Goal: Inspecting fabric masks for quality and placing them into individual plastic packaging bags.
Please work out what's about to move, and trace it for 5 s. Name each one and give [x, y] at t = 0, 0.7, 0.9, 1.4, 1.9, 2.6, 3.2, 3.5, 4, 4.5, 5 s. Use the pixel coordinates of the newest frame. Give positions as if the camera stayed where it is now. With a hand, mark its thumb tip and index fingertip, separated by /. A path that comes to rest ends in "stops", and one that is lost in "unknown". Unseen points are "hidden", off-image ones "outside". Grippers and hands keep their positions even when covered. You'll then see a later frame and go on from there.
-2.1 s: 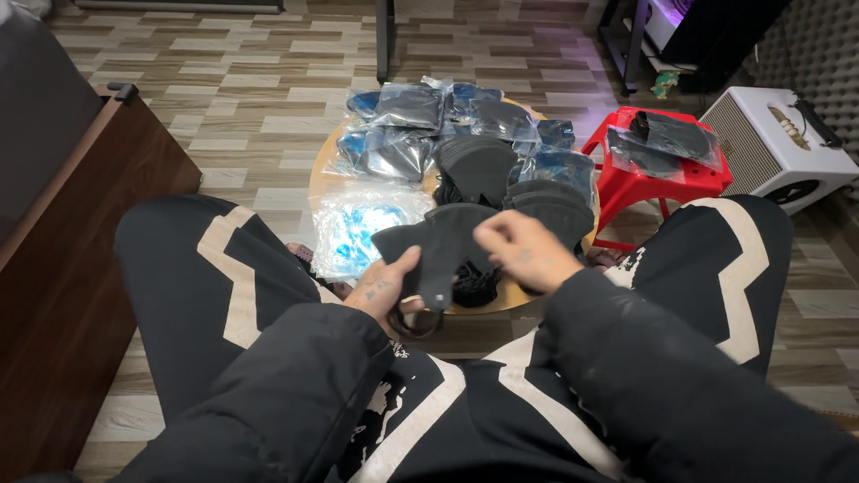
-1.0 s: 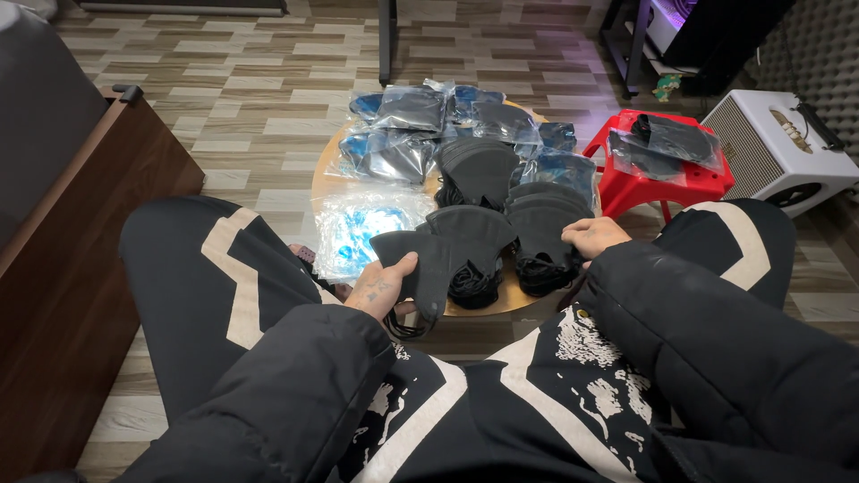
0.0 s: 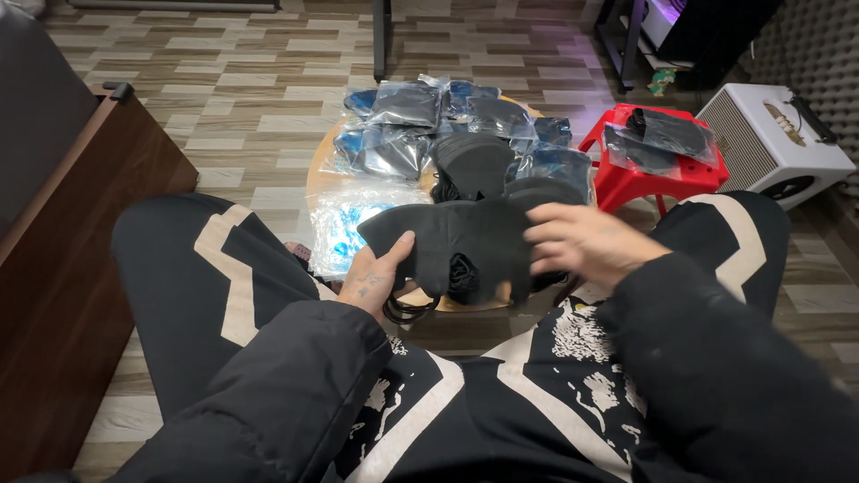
stack of black fabric masks: [413, 241] [428, 266] [435, 268] [449, 259] [437, 256] [423, 260] [423, 260] [425, 261] [425, 259] [411, 247] [433, 261]
black fabric mask: [491, 244] [441, 254] [442, 265] [448, 256] [436, 252] [423, 256] [422, 257] [423, 258] [424, 256] hidden hidden
black fabric mask: hidden hidden hidden [545, 210] [545, 210] [545, 210] [540, 217] [542, 208] [549, 198] [464, 250] [453, 255]
left hand: [424, 228]/[409, 240] [409, 189]/[433, 228] [444, 216]/[431, 242] [401, 211]/[419, 208] [439, 234]/[434, 253] [402, 250]/[391, 261] [407, 251]/[396, 262] [409, 251]/[394, 263] [409, 250]/[398, 261] [445, 233]/[432, 251] [449, 219]/[450, 248]
right hand: [533, 226]/[528, 220] [475, 238]/[473, 248] [468, 237]/[466, 241] [478, 229]/[468, 244] [466, 220]/[465, 229] [547, 233]/[544, 224] [568, 213]/[580, 190] [575, 198]/[577, 191] [589, 180]/[582, 175] [489, 230]/[479, 231] [475, 238]/[480, 234]

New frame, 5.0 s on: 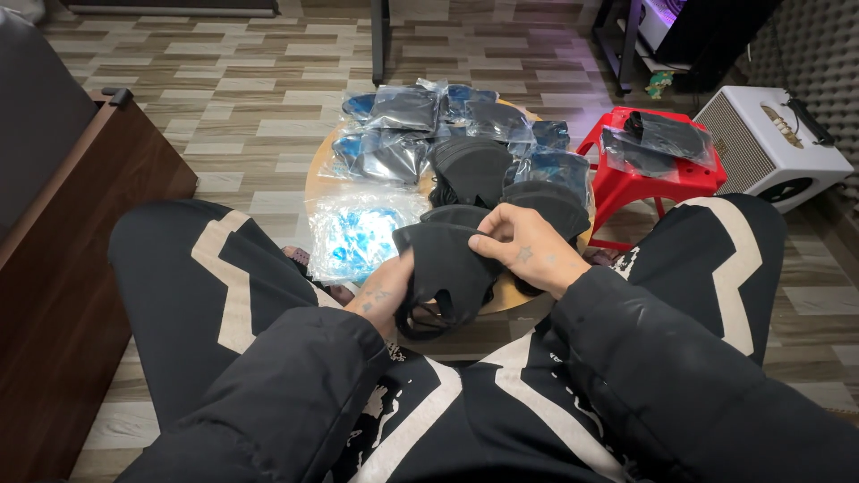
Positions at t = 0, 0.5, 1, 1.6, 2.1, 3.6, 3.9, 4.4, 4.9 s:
stack of black fabric masks: [429, 266] [446, 267] [447, 264] [408, 258] [425, 262] [428, 265] [436, 268] [446, 259] [443, 265]
black fabric mask: [447, 262] [452, 262] [447, 261] [407, 255] [422, 261] hidden hidden hidden hidden
black fabric mask: hidden [540, 210] [540, 210] [540, 210] [537, 217] [443, 253] [442, 260] stops
left hand: [445, 224]/[447, 253] [423, 217]/[435, 226] [404, 216]/[426, 211] [392, 241]/[389, 256] [414, 243]/[411, 256] [436, 228]/[436, 250] [434, 218]/[427, 247] [389, 207]/[413, 196] [382, 209]/[416, 211]
right hand: [472, 243]/[477, 238] [474, 237]/[468, 251] [471, 233]/[459, 257] [537, 213]/[536, 210] [559, 222]/[558, 218] [482, 240]/[485, 257] [478, 240]/[485, 261] [468, 233]/[472, 255] [462, 237]/[452, 259]

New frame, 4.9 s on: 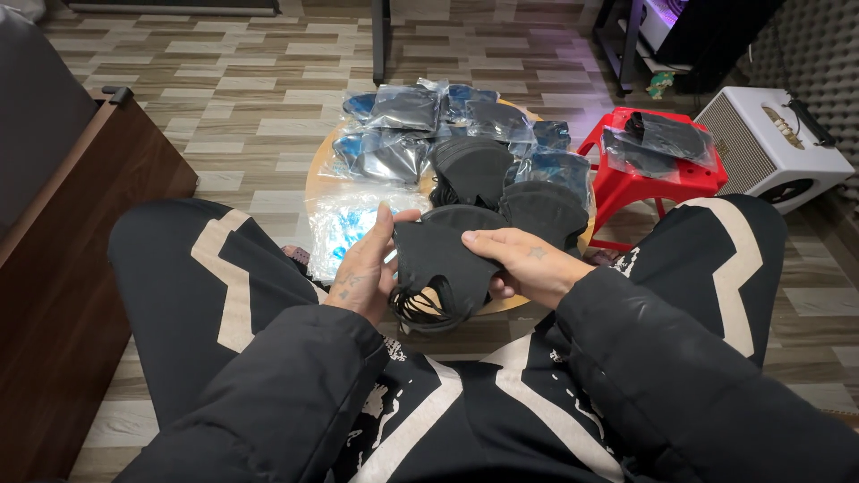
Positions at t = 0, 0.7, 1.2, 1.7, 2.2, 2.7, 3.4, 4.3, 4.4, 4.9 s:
stack of black fabric masks: [444, 264] [424, 257] [425, 261] [428, 264] [427, 261] [403, 241] [438, 261] [445, 255] [443, 254] [445, 262]
black fabric mask: [444, 260] [425, 254] [425, 258] [427, 261] [427, 259] hidden hidden hidden hidden hidden
black fabric mask: [545, 211] [545, 211] [545, 211] [535, 217] [540, 220] [456, 270] [442, 251] [445, 252] [444, 251] [444, 260]
left hand: [384, 207]/[417, 210] [417, 239]/[409, 258] [412, 244]/[409, 259] [413, 246]/[410, 259] [410, 245]/[405, 259] [417, 227]/[417, 244] [420, 200]/[439, 237] [387, 204]/[425, 202] [385, 206]/[421, 204] [434, 236]/[437, 253]
right hand: [463, 236]/[453, 258] [486, 227]/[491, 231] [536, 238]/[539, 230] [555, 228]/[560, 220] [576, 211]/[575, 192] [493, 235]/[479, 240] [467, 232]/[476, 225] [460, 223]/[459, 249] [458, 221]/[456, 247] [462, 226]/[465, 244]

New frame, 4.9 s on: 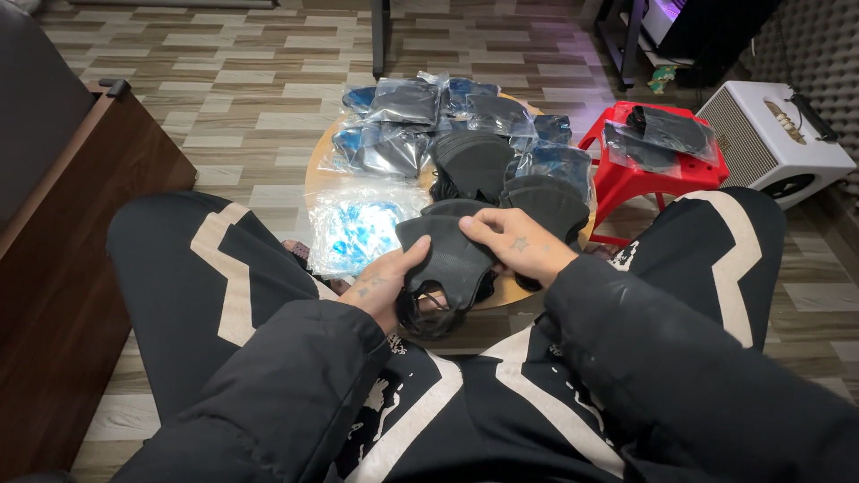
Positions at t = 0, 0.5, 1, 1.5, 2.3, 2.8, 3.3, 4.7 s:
stack of black fabric masks: [446, 258] [431, 257] [433, 261] [434, 261] [431, 264] [439, 257] [444, 252] [422, 253]
black fabric mask: [548, 205] [548, 205] [530, 211] [536, 209] [428, 253] [437, 248] [438, 246] [419, 250]
left hand: [435, 231]/[438, 248] [405, 241]/[399, 250] [417, 243]/[408, 252] [425, 243]/[416, 252] [427, 229]/[426, 235] [432, 211]/[434, 233] [389, 197]/[424, 190] [407, 243]/[399, 253]
right hand: [463, 221]/[465, 239] [542, 226]/[542, 221] [547, 227]/[546, 220] [570, 205]/[568, 196] [464, 237]/[464, 229] [468, 231]/[474, 222] [466, 219]/[460, 238] [543, 227]/[544, 217]

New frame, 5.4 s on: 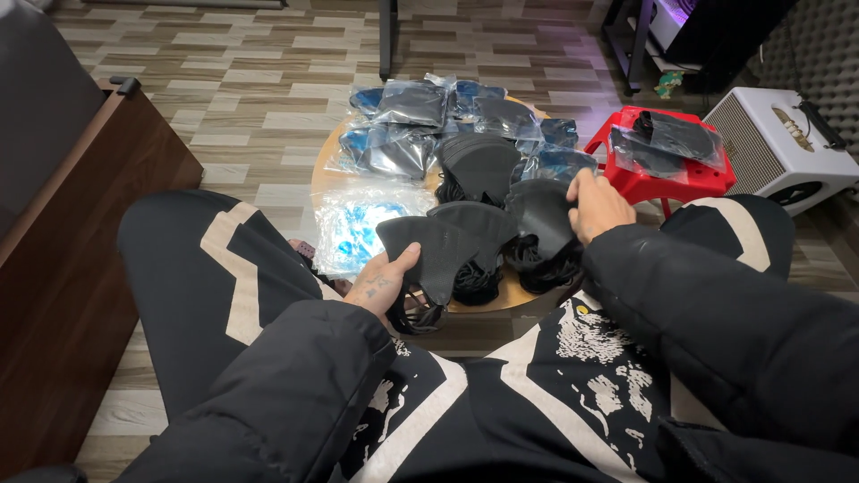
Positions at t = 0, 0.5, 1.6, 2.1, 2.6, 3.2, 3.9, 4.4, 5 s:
stack of black fabric masks: [429, 254] [428, 252] [444, 254] [448, 253] [449, 256] [426, 253] [428, 256] [428, 257] [436, 260]
black fabric mask: [544, 212] [556, 193] [448, 245] [448, 247] [448, 251] [425, 249] [428, 252] [428, 253] hidden
black fabric mask: hidden hidden hidden [546, 206] [546, 206] [546, 206] [540, 213] [554, 199] [444, 246]
left hand: [415, 242]/[406, 251] [419, 241]/[412, 250] [428, 207]/[443, 244] [395, 199]/[423, 193] [434, 211]/[444, 222] [407, 241]/[399, 251] [412, 243]/[401, 251] [413, 243]/[403, 252] [443, 237]/[438, 241]
right hand: [571, 215]/[573, 201] [593, 175]/[590, 168] [475, 234]/[483, 220] [473, 220]/[471, 247] [465, 208]/[470, 234] [550, 233]/[548, 225] [564, 218]/[569, 207] [581, 179]/[579, 170] [470, 227]/[470, 220]

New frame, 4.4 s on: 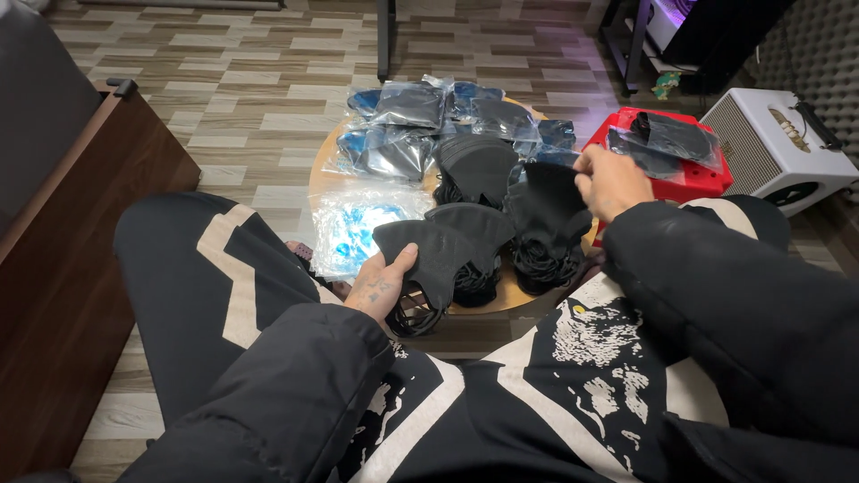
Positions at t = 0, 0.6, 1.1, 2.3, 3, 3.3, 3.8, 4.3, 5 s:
stack of black fabric masks: [427, 258] [435, 260] [443, 259] [446, 257] [433, 257] [433, 258] [435, 259] [432, 254] [434, 264]
black fabric mask: [553, 200] [443, 248] [449, 249] [442, 254] [431, 254] [430, 256] [432, 254] [431, 249] hidden
black fabric mask: hidden hidden hidden [540, 210] [540, 210] [540, 210] [545, 210] [566, 183] [440, 249]
left hand: [412, 243]/[401, 252] [441, 237]/[436, 241] [429, 195]/[438, 229] [446, 219]/[445, 240] [426, 243]/[414, 252] [430, 242]/[417, 253] [434, 246]/[421, 255] [427, 238]/[416, 249] [445, 235]/[440, 245]
right hand: [580, 179]/[578, 170] [469, 227]/[469, 221] [470, 227]/[475, 217] [461, 212]/[463, 228] [545, 235]/[542, 231] [546, 238]/[543, 228] [572, 203]/[571, 189] [596, 155]/[588, 150] [468, 236]/[470, 227]

